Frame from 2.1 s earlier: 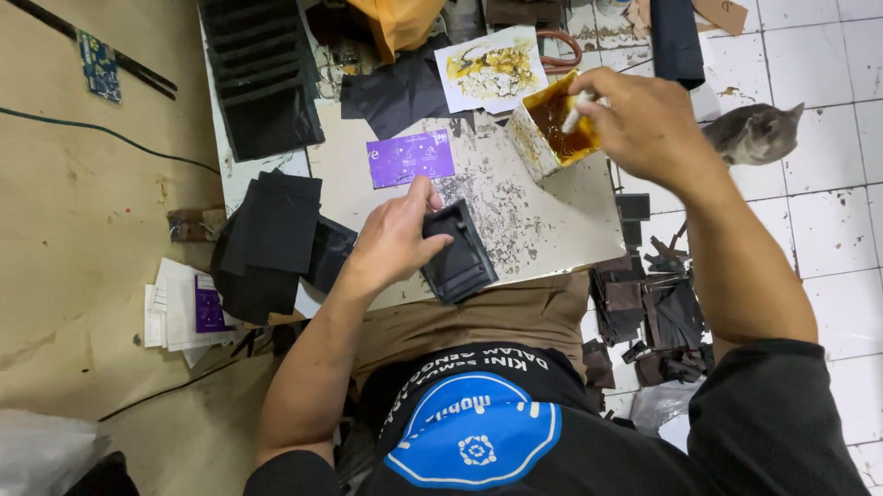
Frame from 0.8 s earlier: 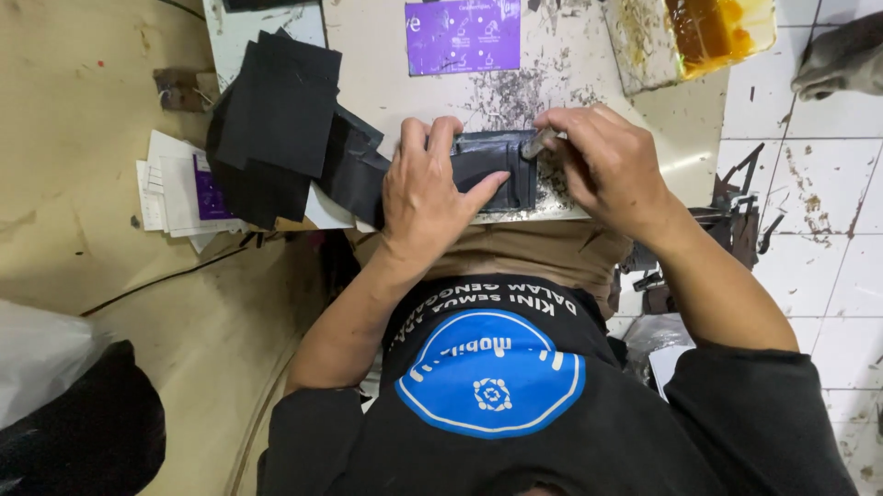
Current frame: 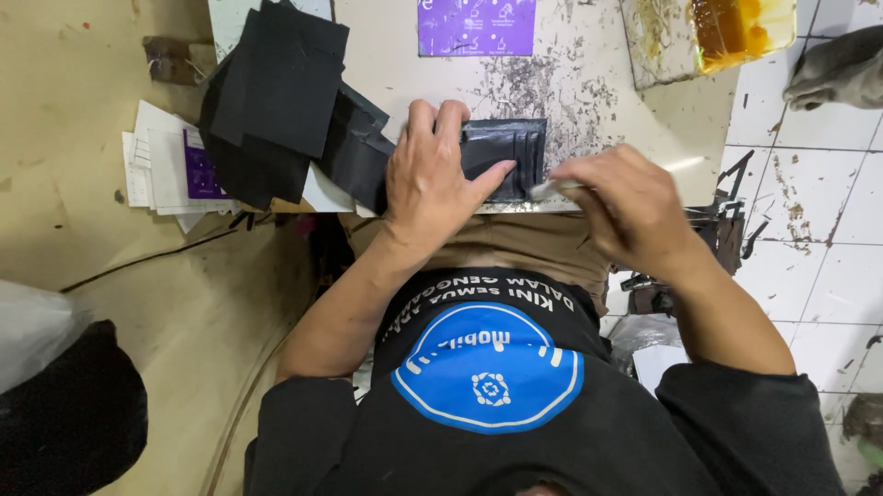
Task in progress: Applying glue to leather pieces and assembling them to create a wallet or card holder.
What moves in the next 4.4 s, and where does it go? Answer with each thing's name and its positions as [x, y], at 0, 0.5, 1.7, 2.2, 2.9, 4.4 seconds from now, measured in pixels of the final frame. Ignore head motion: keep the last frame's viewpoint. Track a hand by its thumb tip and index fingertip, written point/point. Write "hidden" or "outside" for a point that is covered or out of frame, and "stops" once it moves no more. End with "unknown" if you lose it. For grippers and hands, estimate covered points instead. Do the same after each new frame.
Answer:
white glue applicator stick: [555, 187] [619, 180] [677, 125] [654, 106] [658, 104] [642, 99]
black leather card-slot panel: [491, 161] [495, 161] [510, 158] stops
black lining sheet: outside outside outside outside outside [512, 164]
left hand: [508, 166]/[463, 124] [510, 165]/[465, 106] [447, 137]/[425, 84] [436, 34]/[440, 1] outside [468, 165]/[453, 183]
right hand: [564, 188]/[554, 178] [629, 186]/[616, 168] [683, 138]/[716, 129] [651, 116]/[681, 114] [663, 116]/[692, 105] [561, 144]/[589, 139]

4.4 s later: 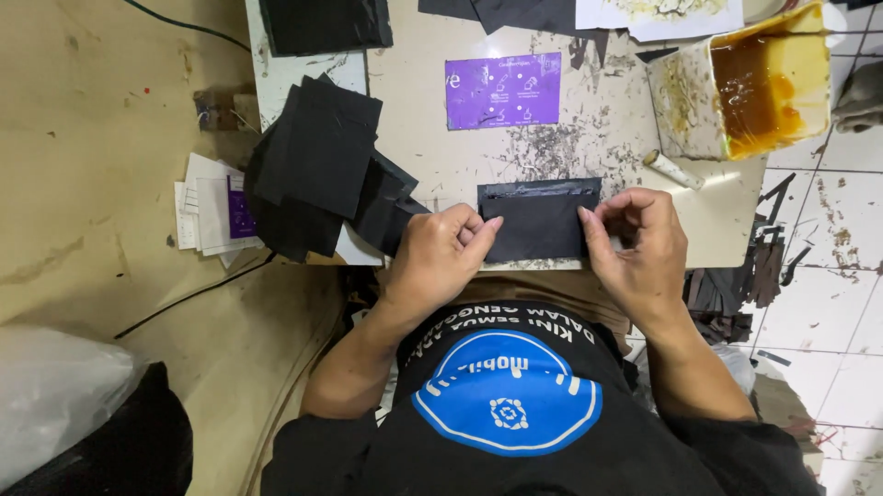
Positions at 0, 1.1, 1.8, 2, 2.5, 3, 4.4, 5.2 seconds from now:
left hand: [495, 226]/[480, 243] [494, 218]/[476, 238] [498, 221]/[475, 237] [491, 225]/[466, 232] [512, 250]/[501, 212] [474, 230]/[492, 203] [489, 286]/[490, 260] [496, 289]/[489, 269]
right hand: [587, 208]/[616, 206] [579, 202]/[605, 201] [580, 204]/[609, 198] [589, 204]/[614, 192] [523, 180]/[562, 115] [643, 168]/[670, 131] [565, 233]/[572, 161] [533, 216]/[492, 122]

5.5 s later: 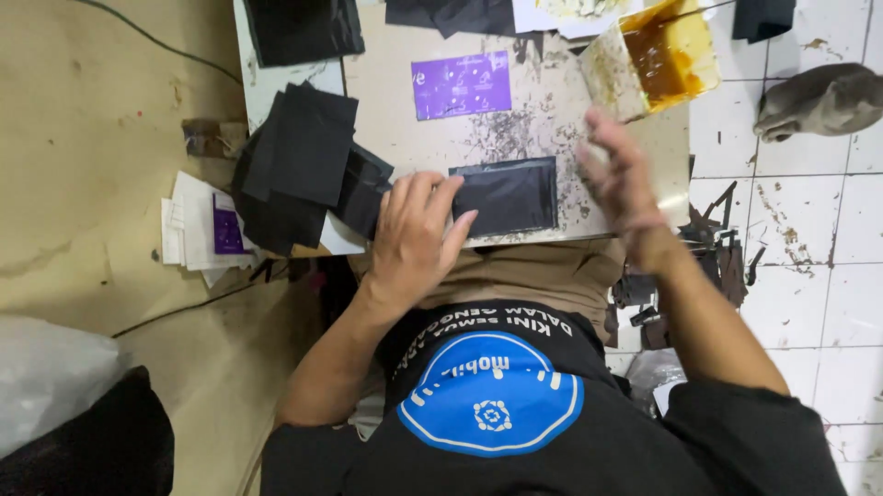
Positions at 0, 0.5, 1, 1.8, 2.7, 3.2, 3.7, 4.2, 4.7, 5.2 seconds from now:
white glue applicator stick: [614, 144] [614, 147] [779, 54] [657, 46] [799, 163] [536, 108] [530, 112] [533, 166] [539, 131] [523, 128]
black leather card-slot panel: [504, 197] [499, 197] [499, 195] [502, 193] [495, 179] [494, 187] stops
black lining sheet: [504, 201] [501, 202] [502, 200] [506, 197] [492, 181] stops
left hand: [471, 215]/[459, 183] [474, 216]/[461, 170] [483, 208]/[461, 175] [494, 214]/[479, 181] [510, 161]/[489, 108] [506, 172]/[488, 116] [505, 168]/[491, 120] stops
right hand: [596, 134]/[589, 109] [601, 161]/[630, 145] [770, 60]/[799, 43] [678, 48]/[649, 49] [684, 125]/[678, 96] [546, 104]/[534, 85] [539, 104]/[529, 90] [544, 162]/[530, 150] [552, 127]/[541, 111] [532, 119]/[521, 108]

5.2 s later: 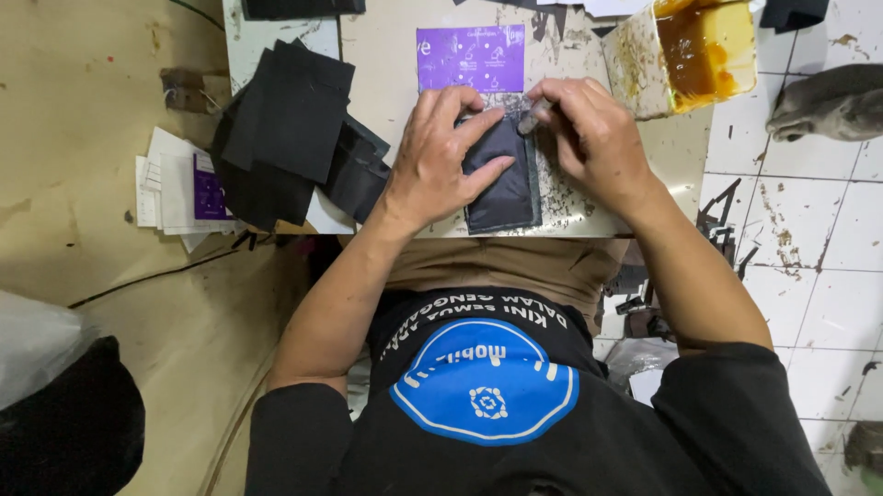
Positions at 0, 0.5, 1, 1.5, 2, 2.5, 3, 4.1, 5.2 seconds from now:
white glue applicator stick: [533, 117] [541, 212] [537, 108] [547, 214] [533, 126] [543, 224] [536, 218] [534, 108] [543, 217]
right hand: [543, 108]/[533, 95] [557, 212]/[538, 202] [558, 106]/[541, 86] [571, 214]/[541, 211] [550, 120]/[535, 104] [577, 225]/[541, 217] [554, 217]/[537, 213] [550, 103]/[535, 85] [552, 219]/[542, 209]

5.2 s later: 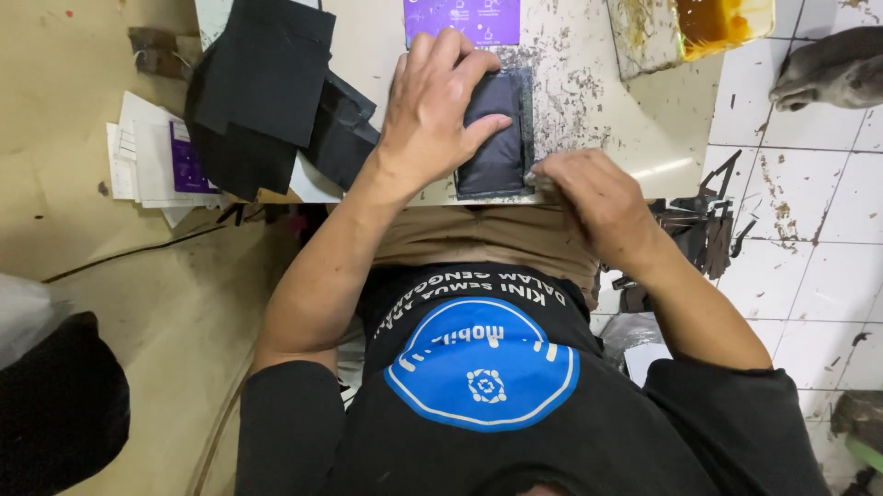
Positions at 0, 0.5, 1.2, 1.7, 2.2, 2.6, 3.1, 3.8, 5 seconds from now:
white glue applicator stick: [538, 178] [614, 116] [540, 152] [514, 144] [557, 123] [576, 113] [632, 103] [625, 109] [625, 109]
black leather card-slot panel: [494, 134] [494, 138] outside outside stops
black lining sheet: [491, 136] [491, 141] outside outside stops
black leather panel with lining strip: [341, 132] [341, 132] [341, 132] [341, 132] [341, 132] [314, 152] [404, 151] [415, 166] [422, 158]
purple card template: [462, 19] [462, 19] [462, 19] [462, 19] [462, 19] [462, 19] [462, 19] [462, 19] [521, 101]
left hand: [507, 124]/[491, 69] [501, 106]/[476, 76] outside outside [310, 102]/[231, 62] [309, 152]/[301, 160] [424, 193]/[382, 144] [425, 164]/[410, 137] [435, 135]/[430, 118]
right hand: [548, 182]/[537, 171] [636, 117]/[639, 104] [558, 140]/[557, 134] [530, 140]/[525, 124] [577, 120]/[580, 106] [593, 114]/[605, 109] [631, 117]/[656, 113] [471, 159]/[469, 126] [535, 109]/[536, 62]

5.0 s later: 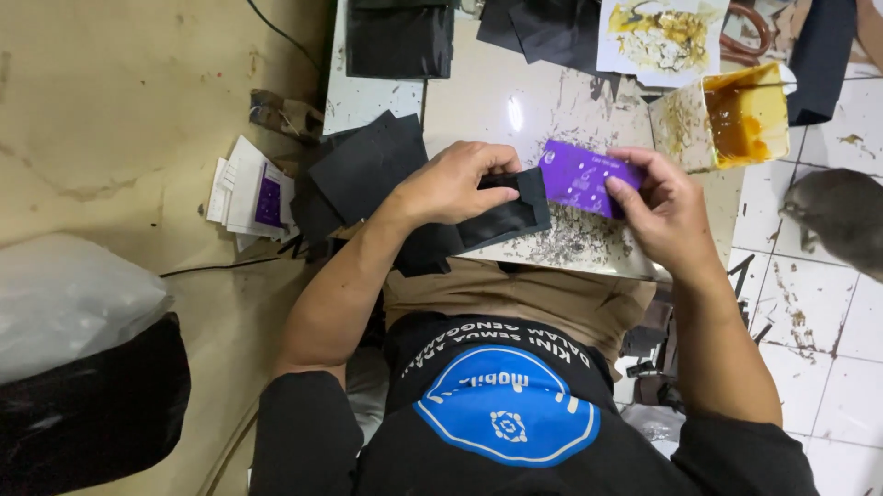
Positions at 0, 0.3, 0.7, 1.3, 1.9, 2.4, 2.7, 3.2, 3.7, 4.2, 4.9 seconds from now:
purple card template: [590, 179] [577, 198] [575, 211] [575, 214] [575, 215] [579, 213] [581, 217] [577, 216] [571, 210] stops
left hand: [514, 197]/[510, 183] [516, 194]/[517, 181] [524, 185]/[527, 187] [518, 182]/[521, 192] [519, 185]/[524, 191] [523, 188]/[525, 193] [528, 190]/[521, 199] [529, 191]/[531, 195] [528, 181]/[529, 190] [530, 231]/[534, 176] [538, 237]/[537, 164]
right hand: [603, 186]/[607, 151] [601, 203]/[600, 171] [599, 212]/[588, 191] [601, 210]/[586, 191] [601, 208]/[582, 191] [613, 211]/[585, 194] [613, 211]/[587, 193] [604, 212]/[581, 192] [597, 200]/[582, 183] [638, 208]/[641, 172] [671, 198]/[690, 188]

